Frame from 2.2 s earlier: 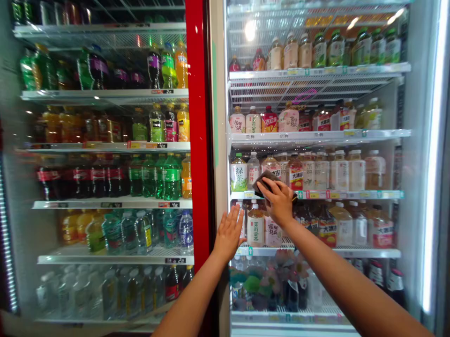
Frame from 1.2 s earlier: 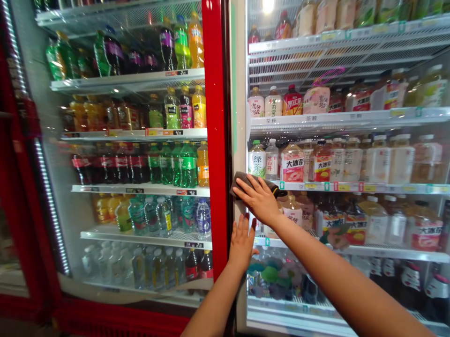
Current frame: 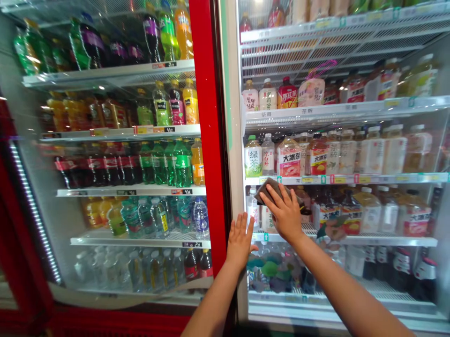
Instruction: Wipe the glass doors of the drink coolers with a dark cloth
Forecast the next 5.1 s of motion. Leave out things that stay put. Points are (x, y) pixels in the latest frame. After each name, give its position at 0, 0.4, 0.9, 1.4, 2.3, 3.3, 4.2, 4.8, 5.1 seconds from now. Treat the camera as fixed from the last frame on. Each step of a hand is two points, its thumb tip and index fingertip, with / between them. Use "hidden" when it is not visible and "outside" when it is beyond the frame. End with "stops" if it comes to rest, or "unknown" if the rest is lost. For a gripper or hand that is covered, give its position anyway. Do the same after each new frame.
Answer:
dark cleaning cloth: (273, 194) (288, 192) (304, 201) (309, 202) (356, 183) (387, 188) (418, 194) (421, 213) (432, 193)
left hand: (253, 243)/(253, 218) (252, 240)/(253, 216) (253, 239)/(253, 215) (252, 237)/(254, 214) (331, 231)/(343, 209) (340, 233)/(351, 210) (344, 228)/(358, 202) stops
right hand: (269, 209)/(258, 196) (280, 207)/(272, 190) (294, 212)/(291, 195) (306, 215)/(300, 196) (352, 201)/(346, 180) (373, 202)/(374, 181) (407, 207)/(416, 184) (405, 219)/(429, 202) (424, 207)/(437, 184)

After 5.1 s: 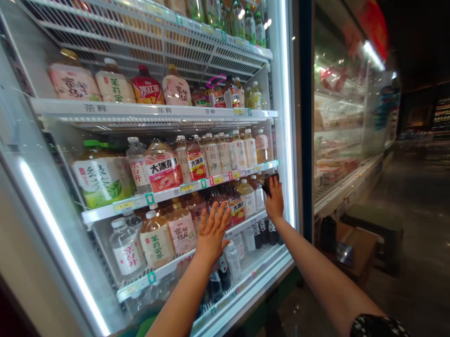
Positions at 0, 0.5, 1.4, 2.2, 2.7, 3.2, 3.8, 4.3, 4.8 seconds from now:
dark cleaning cloth: (271, 185) (280, 180) (296, 175) (297, 174) (293, 188) (290, 190) (279, 207) (265, 213) (258, 215)
right hand: (270, 196)/(271, 179) (279, 189)/(281, 173) (294, 183)/(296, 169) (296, 182)/(298, 169) (293, 197)/(294, 183) (288, 198)/(289, 183) (276, 215)/(280, 199) (265, 221)/(264, 204) (260, 225)/(256, 209)

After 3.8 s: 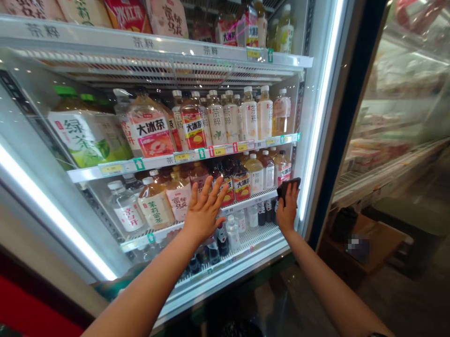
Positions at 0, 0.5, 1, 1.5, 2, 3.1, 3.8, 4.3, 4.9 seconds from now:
dark cleaning cloth: (288, 190) (269, 194) (260, 196) (252, 197) (237, 195) (225, 209) (199, 207) (170, 214) (150, 233)
left hand: (224, 217)/(227, 186) (224, 218)/(228, 187) (224, 220)/(228, 187) (223, 220)/(228, 188) (191, 243)/(200, 213) (176, 245)/(184, 215) (136, 287)/(136, 254) (134, 284)/(139, 254) (139, 285)/(141, 255)
right hand: (282, 198)/(291, 181) (268, 203)/(270, 185) (261, 207)/(258, 190) (251, 210)/(242, 193) (239, 211)/(222, 194) (225, 221)/(218, 200) (193, 222)/(187, 200) (172, 230)/(148, 212) (165, 244)/(127, 237)

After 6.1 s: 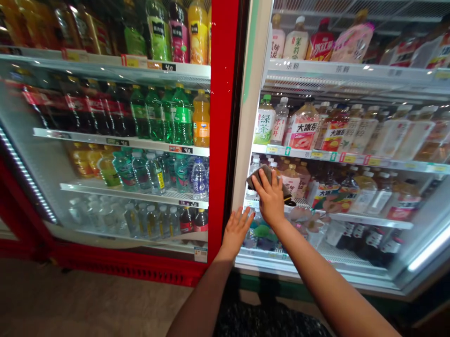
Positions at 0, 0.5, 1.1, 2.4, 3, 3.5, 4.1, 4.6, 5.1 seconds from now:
dark cleaning cloth: (264, 182) (256, 208) (249, 202) (299, 203) (342, 211) (348, 220) (355, 213) (373, 212) (395, 222)
left hand: (242, 226)/(253, 215) (246, 236)/(254, 226) (246, 236)/(254, 228) (248, 237)/(255, 221) (288, 237)/(297, 223) (318, 232)/(333, 221) (334, 231)/(348, 219) (337, 234)/(355, 221) (322, 232)/(348, 221)
right hand: (263, 194)/(253, 179) (251, 214)/(240, 206) (244, 210)/(235, 203) (299, 217)/(291, 202) (331, 218)/(338, 204) (333, 228)/(347, 217) (345, 224)/(351, 206) (363, 225)/(374, 208) (380, 230)/(400, 217)

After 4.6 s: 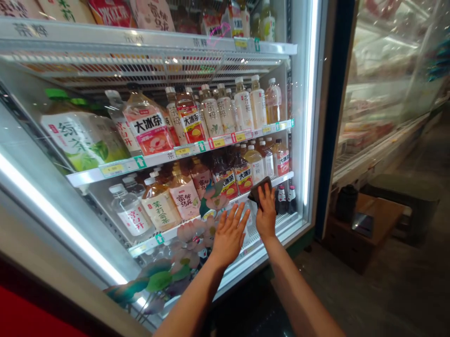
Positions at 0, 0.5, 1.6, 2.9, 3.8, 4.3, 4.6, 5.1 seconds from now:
dark cleaning cloth: (262, 192) (280, 190) (296, 189) (306, 186) (285, 197) (271, 213) (278, 209) (263, 215)
right hand: (261, 207)/(260, 189) (275, 202)/(280, 184) (292, 196)/(300, 179) (300, 193)/(307, 181) (282, 211)/(284, 194) (272, 228)/(269, 210) (276, 223)/(280, 206) (261, 230)/(264, 211)

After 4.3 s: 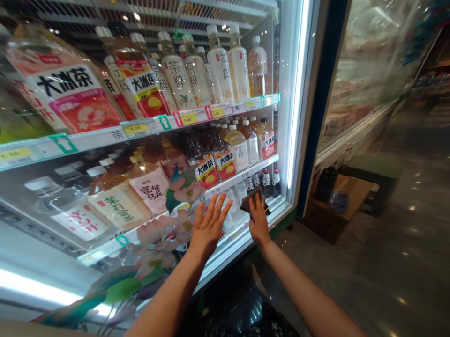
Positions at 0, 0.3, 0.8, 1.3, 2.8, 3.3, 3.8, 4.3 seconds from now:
dark cleaning cloth: (254, 201) (261, 197) (245, 204) (219, 222) (187, 259) (167, 268) (137, 292) (134, 318)
left hand: (219, 227)/(231, 203) (220, 228)/(231, 203) (218, 228)/(230, 209) (171, 276)/(184, 255) (139, 311)/(152, 288) outside/(129, 311) (126, 336)/(138, 308) outside
right hand: (255, 216)/(252, 199) (259, 211)/(263, 194) (244, 220)/(246, 201) (220, 242)/(213, 220) (197, 277)/(161, 276) (176, 287)/(142, 286) (150, 307)/(101, 319) (146, 328)/outside

